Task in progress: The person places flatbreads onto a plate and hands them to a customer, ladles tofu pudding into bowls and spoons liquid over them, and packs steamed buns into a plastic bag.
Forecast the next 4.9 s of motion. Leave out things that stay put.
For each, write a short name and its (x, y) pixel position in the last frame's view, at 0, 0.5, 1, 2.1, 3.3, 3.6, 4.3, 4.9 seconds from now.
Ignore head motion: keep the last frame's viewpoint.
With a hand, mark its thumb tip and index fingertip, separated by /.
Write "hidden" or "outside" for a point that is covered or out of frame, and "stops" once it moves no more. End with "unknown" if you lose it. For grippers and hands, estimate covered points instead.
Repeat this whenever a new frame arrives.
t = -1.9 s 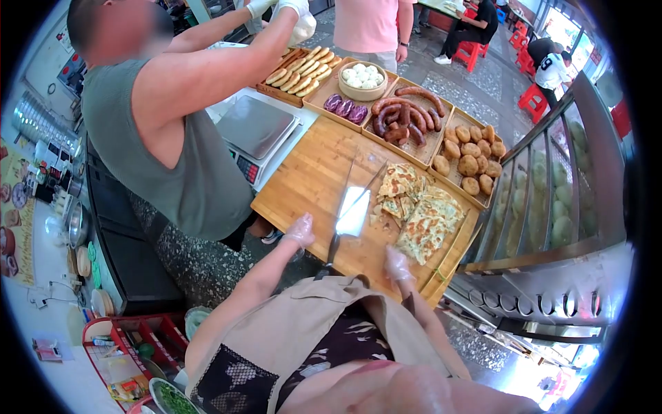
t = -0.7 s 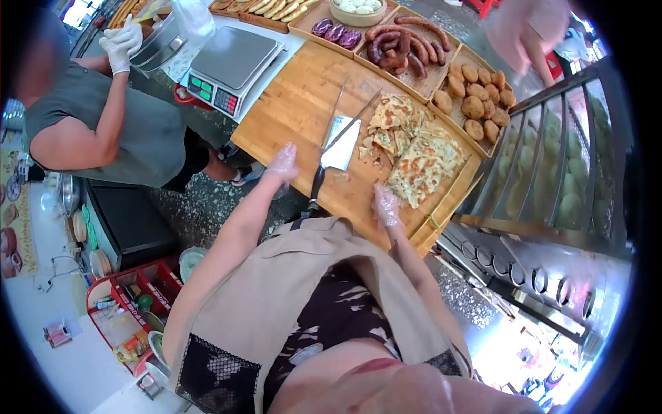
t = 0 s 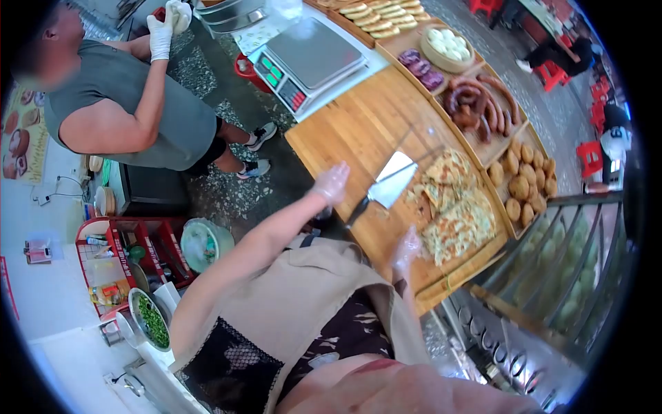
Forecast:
left hand: (341, 187)/(346, 167) (273, 151)/(279, 149) (244, 131)/(250, 129) (269, 70)/(274, 71) (268, 48)/(272, 50) unknown
right hand: (406, 223)/(398, 233) (363, 76)/(371, 69) (366, 96)/(366, 94) outside (313, 43)/(314, 47) (326, 109)/(316, 106) (325, 112)/(313, 112) (335, 107)/(322, 108)

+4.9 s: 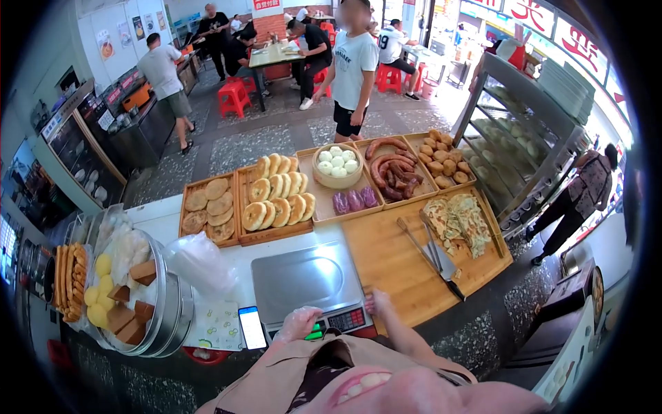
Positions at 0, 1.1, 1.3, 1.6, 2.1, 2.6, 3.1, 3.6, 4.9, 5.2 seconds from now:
left hand: (316, 316)/(320, 312) (311, 306)/(314, 303) (309, 303)/(311, 299) unknown
right hand: (373, 287)/(367, 299) (362, 269)/(360, 276) stops

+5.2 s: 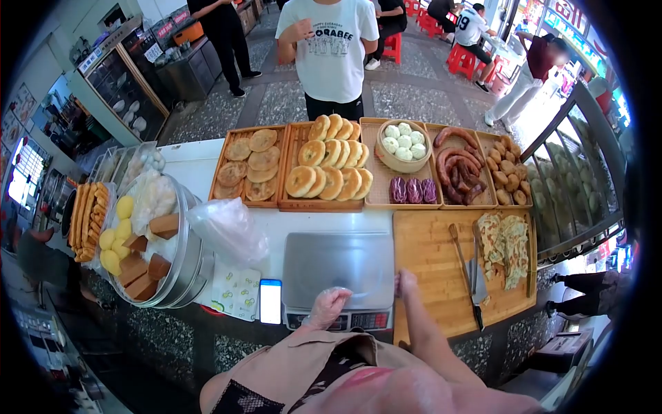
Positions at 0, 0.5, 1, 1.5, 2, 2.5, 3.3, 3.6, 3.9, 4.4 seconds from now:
left hand: (344, 296)/(348, 295) (342, 298)/(347, 297) (343, 300)/(348, 296) (340, 300)/(344, 298) (315, 294)/(318, 290) (289, 295)/(289, 289) (303, 301)/(305, 296) (380, 302)/(385, 296) (359, 303)/(366, 297) (352, 302)/(357, 298)

